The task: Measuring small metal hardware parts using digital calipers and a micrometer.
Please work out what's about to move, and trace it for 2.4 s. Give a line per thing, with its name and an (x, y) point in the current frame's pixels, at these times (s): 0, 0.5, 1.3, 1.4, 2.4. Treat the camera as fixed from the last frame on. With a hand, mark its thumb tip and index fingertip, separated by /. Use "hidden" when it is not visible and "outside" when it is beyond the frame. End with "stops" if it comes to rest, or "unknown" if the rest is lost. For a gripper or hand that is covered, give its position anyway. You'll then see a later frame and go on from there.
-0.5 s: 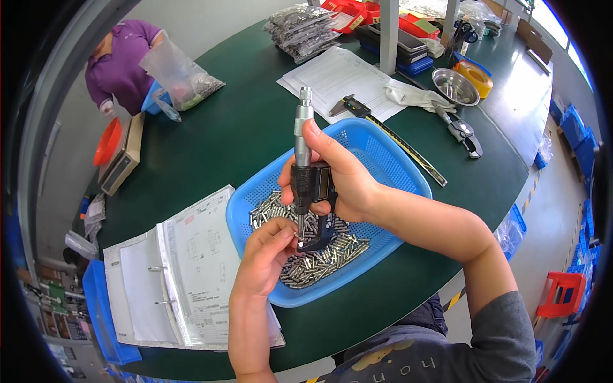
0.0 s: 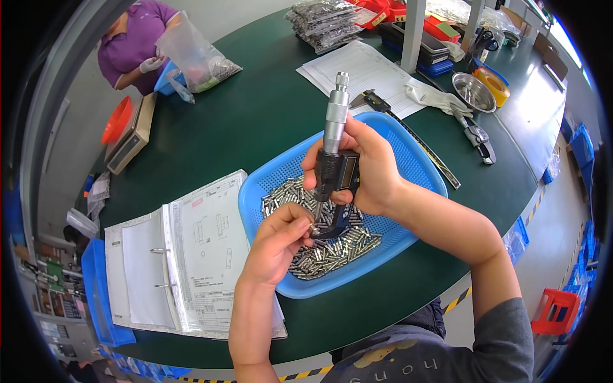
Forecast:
right hand: (345, 108)/(310, 161) (351, 108)/(313, 158) (365, 105)/(316, 153) (364, 105)/(316, 154) (340, 111)/(307, 164)

